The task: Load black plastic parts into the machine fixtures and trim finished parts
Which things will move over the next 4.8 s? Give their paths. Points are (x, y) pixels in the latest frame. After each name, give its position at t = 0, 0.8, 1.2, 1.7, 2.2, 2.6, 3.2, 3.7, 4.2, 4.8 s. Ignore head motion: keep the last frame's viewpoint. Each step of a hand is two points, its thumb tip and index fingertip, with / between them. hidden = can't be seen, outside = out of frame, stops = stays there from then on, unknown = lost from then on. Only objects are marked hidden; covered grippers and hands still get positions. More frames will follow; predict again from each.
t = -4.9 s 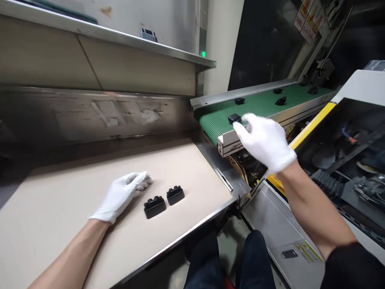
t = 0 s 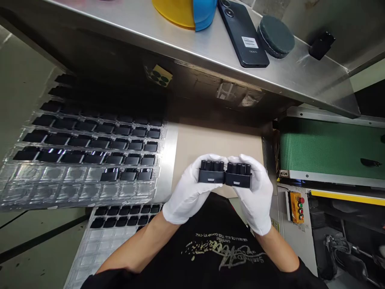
black plastic part: (238, 175) (241, 184) (236, 176) (249, 180) (249, 185) (249, 186) (245, 183) (239, 185) (237, 179) (239, 191)
black plastic part: (212, 172) (230, 181) (224, 175) (230, 178) (231, 183) (230, 183) (228, 180) (231, 183) (215, 183) (211, 193)
left hand: (225, 182)/(219, 160) (230, 188)/(236, 164) (228, 184)/(230, 155) (231, 184)/(231, 154) (235, 187)/(227, 155) (233, 185)/(227, 155) (227, 177)/(225, 153) (228, 180)/(230, 159) (216, 181)/(216, 185) (219, 200)/(225, 190)
right hand: (228, 176)/(238, 158) (237, 188)/(247, 162) (232, 184)/(241, 159) (238, 182)/(252, 159) (238, 186)/(253, 163) (239, 188)/(255, 163) (241, 181)/(250, 160) (239, 187)/(237, 166) (239, 174)/(235, 181) (227, 201)/(228, 183)

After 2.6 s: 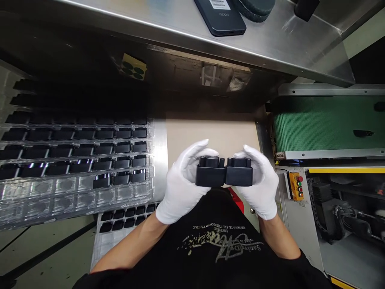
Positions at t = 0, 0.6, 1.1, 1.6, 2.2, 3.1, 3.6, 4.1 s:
black plastic part: (239, 172) (234, 170) (228, 173) (231, 167) (230, 179) (236, 184) (239, 152) (247, 157)
black plastic part: (211, 172) (212, 169) (214, 171) (205, 173) (200, 184) (212, 182) (228, 155) (227, 159)
left hand: (222, 174)/(210, 143) (216, 166)/(209, 141) (217, 169)/(215, 146) (208, 172)/(209, 176) (211, 190)/(216, 179) (216, 176)/(219, 173) (230, 159)/(231, 151) (236, 157)/(230, 153)
right hand: (229, 175)/(242, 148) (231, 168)/(235, 144) (230, 174)/(223, 153) (232, 162)/(229, 169) (218, 190)/(219, 172) (239, 182)/(231, 180) (236, 149)/(236, 149) (251, 158)/(247, 152)

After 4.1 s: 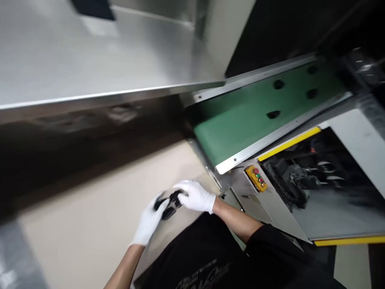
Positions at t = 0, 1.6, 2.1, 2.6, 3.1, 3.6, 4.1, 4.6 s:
black plastic part: (274, 115) hidden (226, 171) (157, 250) (96, 262) outside outside outside
black plastic part: (279, 83) (274, 103) (247, 130) (167, 209) hidden hidden hidden hidden
left hand: (170, 196)/(167, 190) (273, 108)/(273, 102) unknown
right hand: (184, 192)/(176, 187) (270, 119)/(269, 113) (234, 165)/(221, 159) (154, 254)/(151, 244) outside/(53, 267) outside unknown

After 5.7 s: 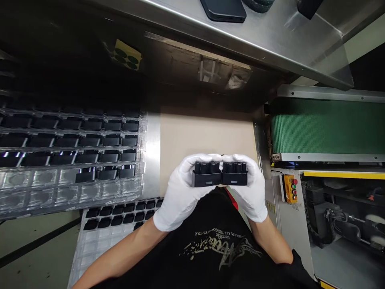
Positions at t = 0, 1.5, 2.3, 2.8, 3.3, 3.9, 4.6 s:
black plastic part: (235, 173) (226, 159) (235, 177) (235, 180) (236, 184) (226, 185) (225, 180)
black plastic part: (207, 174) (212, 159) (208, 176) (206, 178) (208, 181) (208, 180) (209, 178)
left hand: (222, 182)/(210, 161) (217, 166)/(219, 146) (220, 184)/(214, 150) (219, 184)/(210, 152) (219, 186)/(212, 154) (217, 181)/(210, 154) (209, 182)/(216, 159)
right hand: (222, 181)/(231, 158) (224, 166)/(224, 147) (223, 180)/(238, 156) (224, 183)/(240, 157) (227, 186)/(244, 160) (227, 183)/(230, 159) (227, 179)/(219, 161)

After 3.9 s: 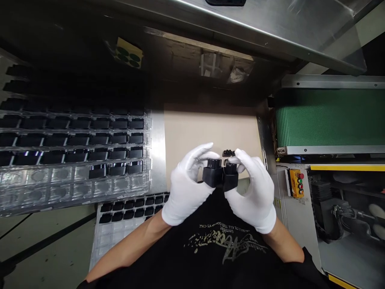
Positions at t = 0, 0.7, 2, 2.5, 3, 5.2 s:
black plastic part: (230, 176) (229, 172) (231, 172) (233, 167) (248, 146) hidden
black plastic part: (212, 173) (213, 171) (207, 180) (213, 172) (218, 145) hidden
left hand: (221, 173)/(213, 146) (213, 175)/(220, 152) (220, 187)/(223, 174) (224, 174)/(226, 169) (226, 149)/(224, 141) unknown
right hand: (231, 175)/(233, 149) (232, 172)/(222, 154) (238, 170)/(222, 165) (239, 159)/(224, 160) (242, 148)/(244, 140) (336, 247)/(329, 244)

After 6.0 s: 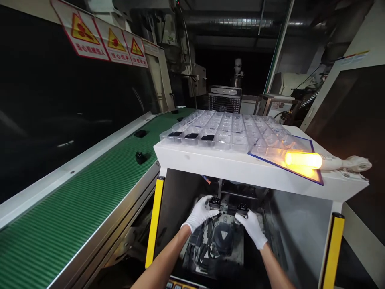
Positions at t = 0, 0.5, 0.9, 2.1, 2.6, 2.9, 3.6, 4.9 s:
black plastic part: (214, 202) (214, 201) (216, 200) (213, 195) outside hidden hidden hidden
black plastic part: (242, 208) (241, 208) (242, 208) hidden (178, 281) hidden hidden hidden
left hand: (219, 211)/(213, 204) (224, 212)/(220, 207) (223, 210)/(221, 206) (223, 204)/(221, 201) outside unknown

